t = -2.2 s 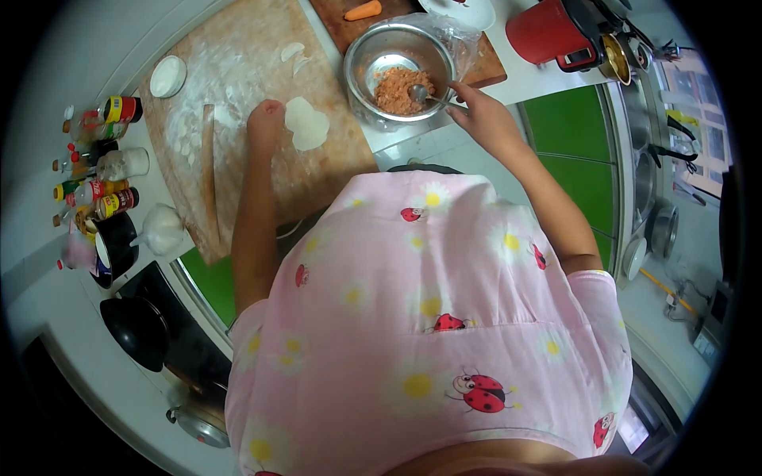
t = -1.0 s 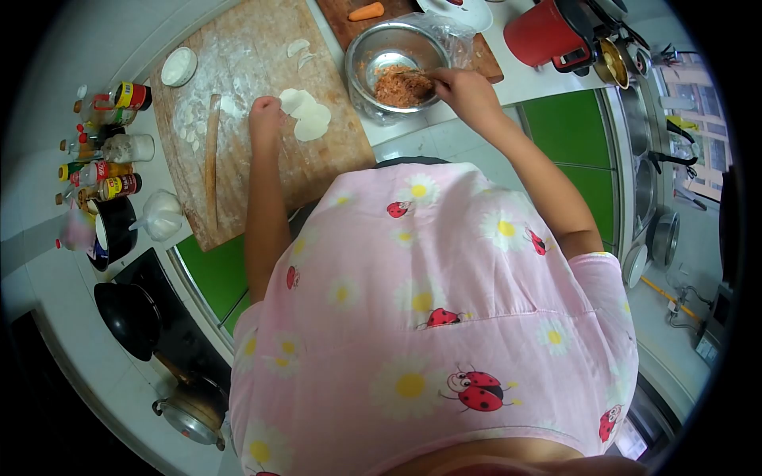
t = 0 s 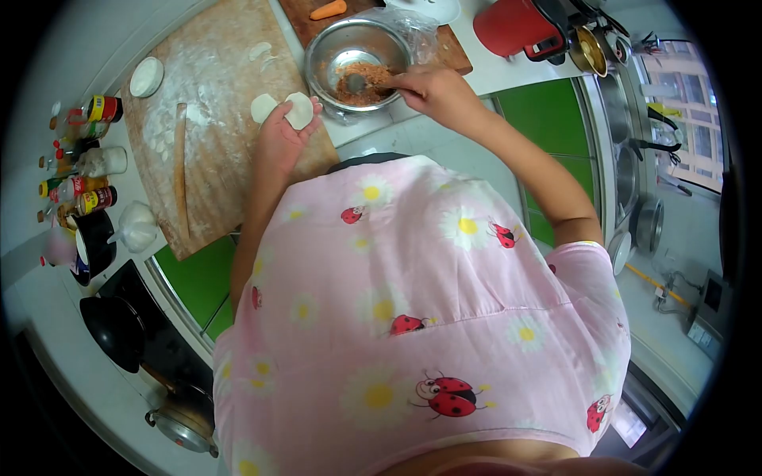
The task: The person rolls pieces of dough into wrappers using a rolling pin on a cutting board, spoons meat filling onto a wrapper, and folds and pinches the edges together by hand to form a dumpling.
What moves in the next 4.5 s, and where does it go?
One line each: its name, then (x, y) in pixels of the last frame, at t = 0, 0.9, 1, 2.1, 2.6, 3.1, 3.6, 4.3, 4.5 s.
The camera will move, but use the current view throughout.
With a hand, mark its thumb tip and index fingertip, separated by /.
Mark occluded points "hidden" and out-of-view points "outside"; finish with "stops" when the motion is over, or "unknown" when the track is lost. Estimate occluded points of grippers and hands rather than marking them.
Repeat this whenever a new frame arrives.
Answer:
metal spoon: (369, 84) (376, 91) (360, 95) (394, 91) (386, 95) (377, 95) (384, 85) (380, 81) (368, 87)
round dumpling wrapper: (298, 111) (303, 111) (306, 111) (323, 112) (324, 113) (324, 115) (306, 111) (316, 117) (316, 116)
left hand: (289, 104)/(301, 96) (293, 105)/(306, 97) (296, 105)/(309, 99) (312, 103)/(324, 99) (312, 104)/(325, 99) (314, 108)/(327, 102) (293, 104)/(308, 96) (305, 108)/(315, 104) (307, 108)/(318, 104)
right hand: (405, 95)/(392, 85) (411, 102)/(396, 90) (397, 103)/(382, 93) (425, 85)/(415, 81) (405, 98)/(398, 91) (399, 90)/(392, 93) (409, 84)/(401, 81) (404, 90)/(402, 83) (391, 96)/(388, 90)

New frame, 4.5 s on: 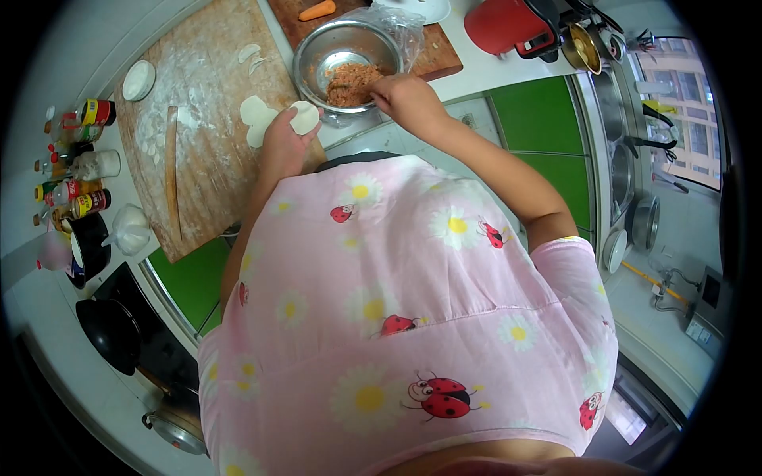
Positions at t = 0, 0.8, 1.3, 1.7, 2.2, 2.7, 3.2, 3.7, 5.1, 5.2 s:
metal spoon: (355, 87) (343, 101) (354, 85) (359, 66) (348, 72) (343, 67) (356, 64) (384, 68) hidden hidden
round dumpling wrapper: (304, 117) (307, 115) (297, 117) (316, 81) (320, 72) (318, 71) (316, 67) (309, 67) (353, 67) (354, 65)
left hand: (293, 109)/(305, 105) (295, 107)/(308, 104) (284, 108)/(301, 102) (298, 72)/(311, 63) (298, 69)/(313, 58) (297, 66)/(311, 56) (296, 63)/(307, 55) (287, 61)/(303, 53) (336, 63)/(356, 54) (337, 63)/(357, 52)
right hand: (378, 96)/(374, 90) (365, 110)/(367, 109) (382, 83)/(372, 86) (398, 78)/(384, 73) (399, 102)/(385, 83) (394, 95)/(381, 79) (403, 93)/(392, 76) (413, 90)/(405, 75) (366, 69)/(370, 60) (365, 66)/(370, 58)

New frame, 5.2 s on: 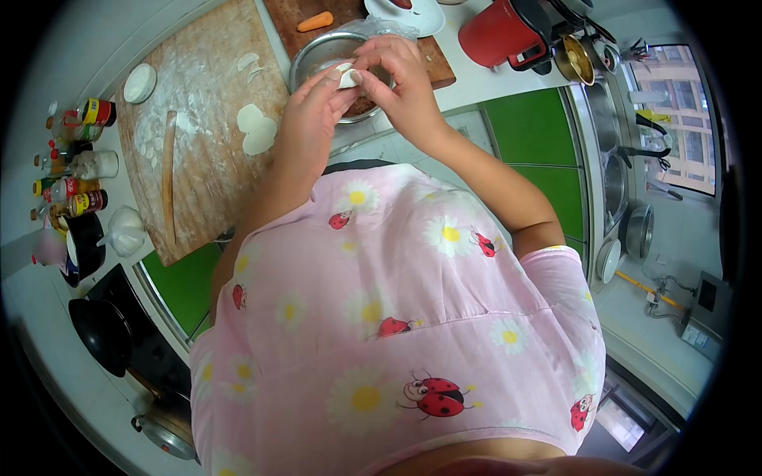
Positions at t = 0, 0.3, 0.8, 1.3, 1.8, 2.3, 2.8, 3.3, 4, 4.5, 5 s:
round dumpling wrapper: (346, 76) (350, 73) (355, 65) (358, 72) (356, 75) (336, 98) (334, 100) (332, 96) (315, 68) (298, 70) (303, 72)
left hand: (330, 73)/(351, 64) (333, 66)/(353, 50) (337, 71)/(358, 56) (358, 84)/(346, 82) (364, 92)/(342, 75) (358, 96)/(349, 77) (352, 105)/(345, 77) (356, 101)/(339, 80) (286, 69)/(302, 53) (274, 78)/(283, 50) (300, 79)/(297, 50)
right hand: (357, 77)/(362, 69) (357, 73)/(361, 67) (371, 64)/(374, 53) (373, 70)/(375, 56) (370, 76)/(373, 60) (354, 100)/(356, 84) (350, 105)/(350, 86) (350, 98)/(346, 76) (345, 67)/(339, 43) (308, 79)/(298, 61) (326, 67)/(323, 60)

